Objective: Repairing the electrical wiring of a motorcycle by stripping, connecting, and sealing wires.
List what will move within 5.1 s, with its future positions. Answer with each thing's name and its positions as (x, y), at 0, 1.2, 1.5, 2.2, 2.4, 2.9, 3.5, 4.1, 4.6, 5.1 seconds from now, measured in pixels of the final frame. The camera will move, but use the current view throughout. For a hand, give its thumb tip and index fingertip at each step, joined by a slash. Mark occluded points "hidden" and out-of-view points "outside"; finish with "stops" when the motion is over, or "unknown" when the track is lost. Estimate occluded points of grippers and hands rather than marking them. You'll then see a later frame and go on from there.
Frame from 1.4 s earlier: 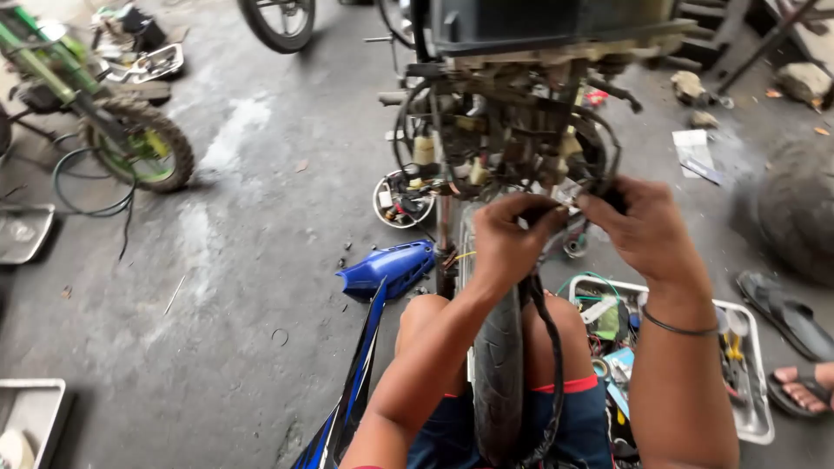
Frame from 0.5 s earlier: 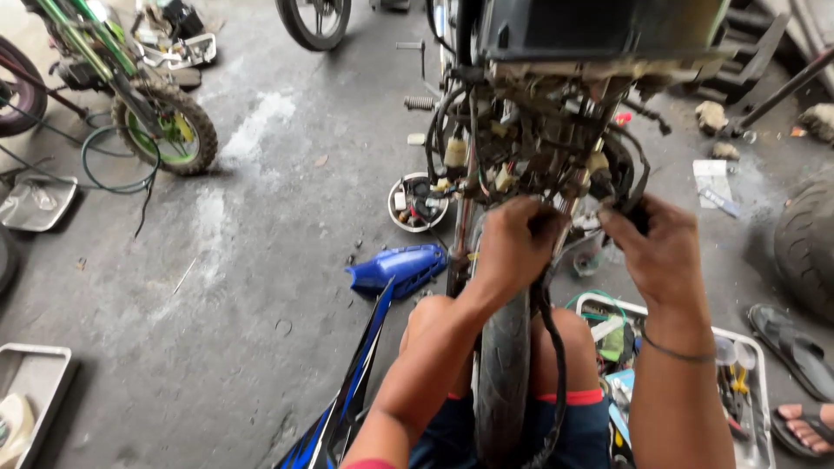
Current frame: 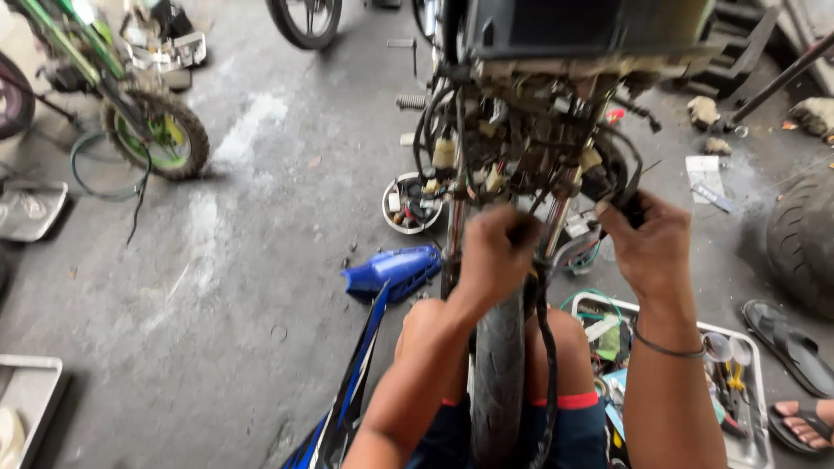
black sleeved wiring harness with handlebar switch: (547, 339) (572, 346) (575, 354) (576, 353) (574, 354) (575, 356) (573, 351) (580, 350) stops
left hand: (537, 228)/(536, 231) (529, 218)/(528, 222) (560, 221)/(565, 224) (566, 233)/(565, 237) (563, 231)/(564, 236) (570, 244)/(568, 247) (585, 206)/(582, 202) (583, 206)/(588, 208) (595, 203)/(592, 206) (586, 198)/(582, 205)
right hand: (600, 204)/(604, 212) (561, 257)/(560, 265) (597, 256)/(582, 265) (586, 252)/(577, 261) (584, 255)/(576, 263) (580, 255)/(571, 259) (608, 216)/(601, 220) (598, 205)/(596, 206) (598, 205)/(594, 205) (594, 206)/(589, 202)

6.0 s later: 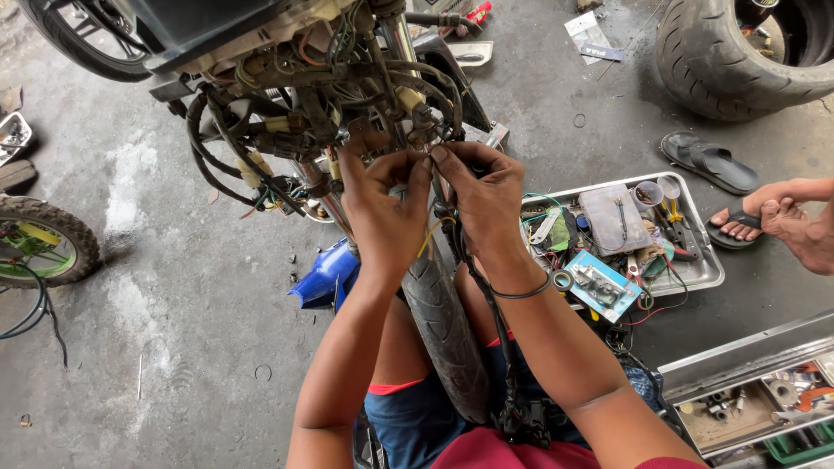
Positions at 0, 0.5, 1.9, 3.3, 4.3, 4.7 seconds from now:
left hand: (420, 162)/(379, 138) (410, 179)/(416, 152) (424, 160)/(427, 157) (422, 160)/(416, 153) (416, 170)/(424, 181) (421, 169)/(422, 177)
right hand: (433, 149)/(437, 151) (428, 152)/(431, 156) (431, 154)/(431, 158) (432, 151)/(432, 159) (428, 159)/(431, 167) (433, 183)/(434, 178)

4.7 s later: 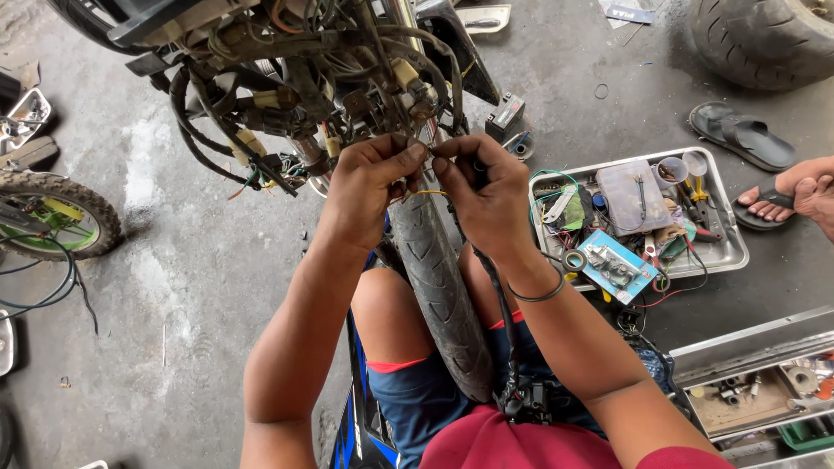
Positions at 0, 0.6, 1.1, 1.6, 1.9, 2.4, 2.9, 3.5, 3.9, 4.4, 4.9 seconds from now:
black sleeved wiring harness with handlebar switch: (496, 284) (500, 296) (492, 285) (491, 285) (492, 286) (505, 312) (509, 316) (500, 290) stops
left hand: (424, 146)/(426, 154) (425, 144)/(424, 148) (444, 172)/(431, 136) (436, 171)/(433, 147) (427, 155)/(427, 145) (424, 150)/(425, 140) (426, 151)/(428, 142) (429, 154)/(427, 135) (427, 151)/(426, 140) (420, 154)/(418, 148) (404, 154)/(416, 152)
right hand: (436, 161)/(438, 156) (436, 158)/(436, 153) (445, 148)/(442, 151) (444, 142)/(447, 148) (442, 138)/(442, 146) (442, 175)/(456, 140) (441, 158)/(442, 145) (451, 148)/(437, 143) (444, 149)/(436, 147) (434, 152)/(429, 142) (427, 143)/(423, 143)

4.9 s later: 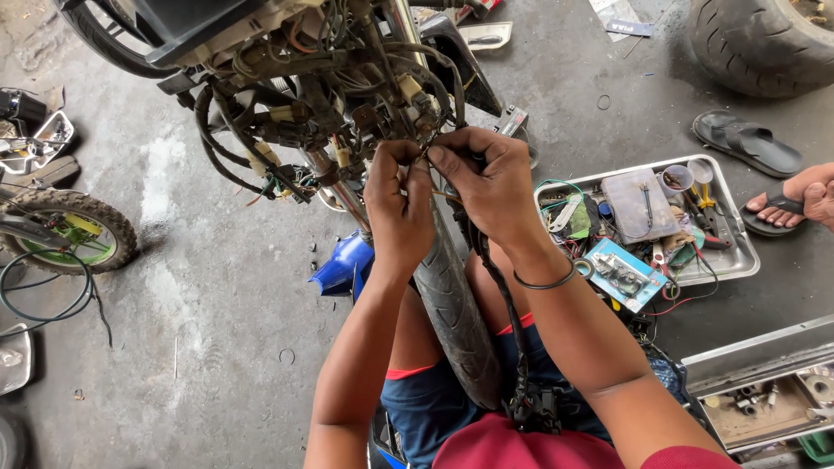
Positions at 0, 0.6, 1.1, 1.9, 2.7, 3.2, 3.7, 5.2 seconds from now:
black sleeved wiring harness with handlebar switch: (503, 289) (486, 281) (483, 281) (500, 276) (493, 287) (503, 284) (512, 288) (506, 283)
left hand: (408, 158)/(420, 156) (414, 154)/(422, 154) (411, 148)/(427, 147) (430, 112)/(450, 134) (408, 156)/(407, 132) (421, 144)/(423, 130) (437, 169)/(425, 155) (463, 164)/(474, 151)
right hand: (430, 147)/(427, 147) (435, 137)/(434, 134) (437, 132)/(435, 134) (434, 141)/(431, 138) (432, 137)/(430, 135) (446, 145)/(437, 142) (459, 152)/(451, 154) (483, 178)/(476, 188)

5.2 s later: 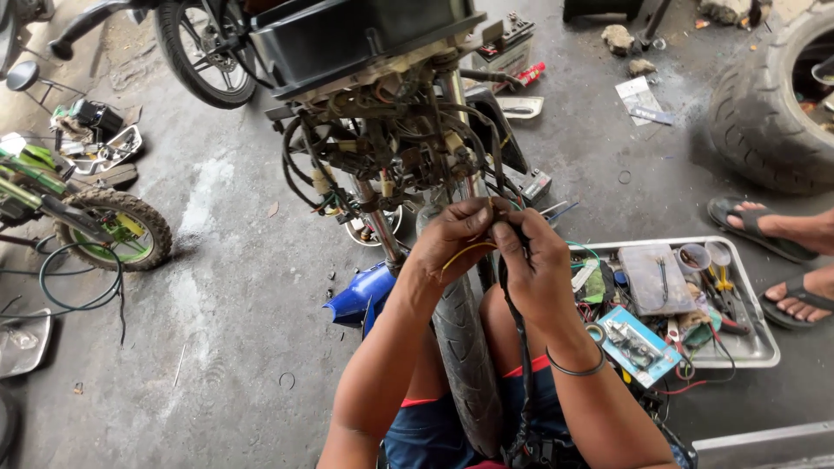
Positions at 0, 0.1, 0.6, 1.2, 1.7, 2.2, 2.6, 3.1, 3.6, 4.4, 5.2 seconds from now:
black sleeved wiring harness with handlebar switch: (519, 323) (519, 321) (503, 310) (497, 318) (494, 318) (488, 325) (490, 362) (473, 392) (482, 392) (456, 393) (478, 343)
left hand: (491, 213)/(502, 203) (495, 212)/(503, 204) (500, 198)/(511, 197) (498, 205)/(499, 204) (496, 206)/(498, 207) (478, 208)/(487, 206) (477, 329)/(481, 306) (431, 343)/(419, 312) (419, 328)/(412, 308) (412, 335)/(384, 289) (450, 250)/(451, 247)
right hand: (508, 225)/(501, 233) (508, 219)/(498, 227) (506, 217)/(501, 224) (506, 223)/(508, 232) (502, 229)/(504, 238) (537, 251)/(521, 224) (515, 280)/(483, 246) (478, 304)/(469, 289) (485, 300)/(479, 282) (455, 311)/(456, 290) (497, 227)/(509, 212)

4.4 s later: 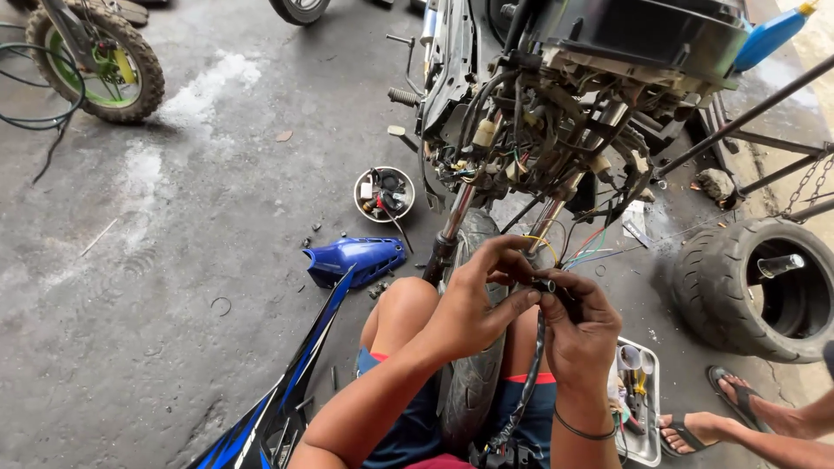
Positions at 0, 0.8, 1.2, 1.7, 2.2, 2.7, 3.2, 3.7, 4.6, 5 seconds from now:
black sleeved wiring harness with handlebar switch: (536, 362) (557, 331) (561, 334) (570, 335) (568, 335) (553, 326) (551, 327) (549, 328) (538, 315) (540, 318)
left hand: (537, 294)/(531, 245) (581, 243)/(587, 241) (600, 211)/(603, 206) (593, 208)/(594, 200) (597, 203)/(600, 196) (583, 201)/(586, 199) (586, 201)/(580, 182) (603, 212)/(590, 201) (580, 202)/(583, 198) (588, 205)/(577, 190)
right hand: (544, 296)/(554, 279) (610, 245)/(622, 239) (604, 203)/(610, 197) (599, 226)/(605, 214) (591, 214)/(598, 208) (591, 210)/(592, 207) (588, 207)/(593, 194) (585, 204)/(593, 195) (584, 217)/(592, 207) (592, 205)/(597, 191)

